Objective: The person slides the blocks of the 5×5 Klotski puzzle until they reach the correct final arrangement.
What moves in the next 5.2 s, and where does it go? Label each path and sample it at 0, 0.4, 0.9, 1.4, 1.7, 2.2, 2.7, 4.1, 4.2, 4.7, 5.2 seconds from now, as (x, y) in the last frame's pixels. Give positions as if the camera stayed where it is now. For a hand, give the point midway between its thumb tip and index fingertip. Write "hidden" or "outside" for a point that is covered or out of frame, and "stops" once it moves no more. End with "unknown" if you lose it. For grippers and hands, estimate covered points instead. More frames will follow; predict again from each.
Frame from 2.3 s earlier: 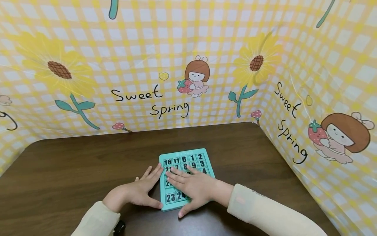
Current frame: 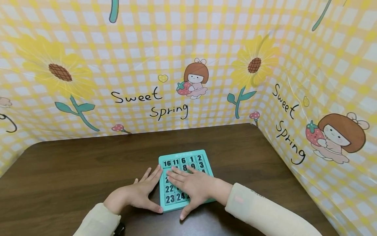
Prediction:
teal tile number 16: (167, 163) (167, 163) (167, 164) (168, 169) stops
teal tile number 11: (176, 162) hidden hidden hidden hidden (175, 162) hidden (167, 163) stops
teal tile number 6: (183, 161) (183, 161) (183, 161) (183, 161) (183, 161) hidden hidden hidden hidden hidden (175, 162)
right hand: (167, 194) (165, 181) (161, 175) (162, 180) unknown

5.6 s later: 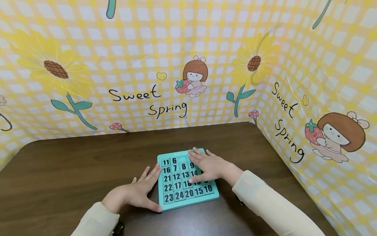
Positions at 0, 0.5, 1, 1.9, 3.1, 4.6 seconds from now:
teal tile number 2: hidden hidden (198, 157) hidden (190, 158) (190, 158)
teal tile number 3: (200, 164) (200, 164) (200, 164) (200, 164) (200, 164) (198, 156)

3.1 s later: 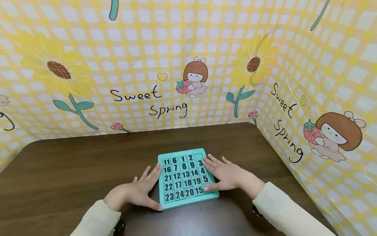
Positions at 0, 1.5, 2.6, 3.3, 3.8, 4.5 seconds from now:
teal tile number 3: (200, 163) (198, 156) stops
teal tile number 4: (203, 171) (203, 170) (200, 162) stops
right hand: (196, 173) (200, 179) (196, 174) (201, 185) (201, 188) unknown

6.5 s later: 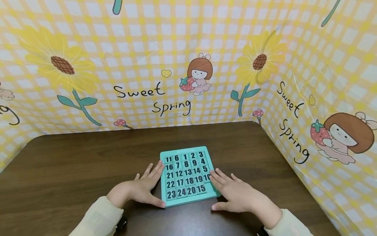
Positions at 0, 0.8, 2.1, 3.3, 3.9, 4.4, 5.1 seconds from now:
teal tile number 15: (201, 188) hidden hidden hidden hidden hidden (210, 186)
teal tile number 20: (191, 190) (191, 190) (191, 190) (199, 190) (200, 188) stops

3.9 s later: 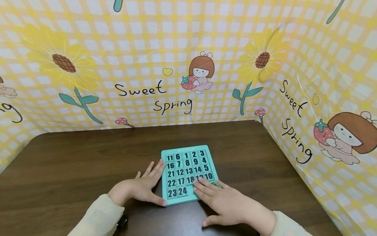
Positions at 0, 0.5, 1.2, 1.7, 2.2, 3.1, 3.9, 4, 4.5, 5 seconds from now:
teal tile number 22: (171, 183) (171, 183) (171, 183) (171, 183) (171, 183) (171, 183) (171, 184) (171, 184) (171, 188) (172, 193)
teal tile number 23: (173, 193) (173, 193) (173, 193) (173, 193) (176, 193) (182, 192) stops

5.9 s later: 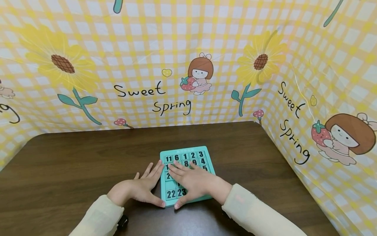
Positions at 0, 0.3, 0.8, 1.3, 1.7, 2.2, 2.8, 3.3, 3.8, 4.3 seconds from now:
teal tile number 16: (168, 167) (168, 167) (168, 167) (168, 167) (169, 169) (169, 172) (170, 175) stops
teal tile number 11: (168, 159) (168, 159) (168, 159) (168, 159) (168, 159) (168, 159) (168, 159) (169, 159) (169, 163) (169, 167)

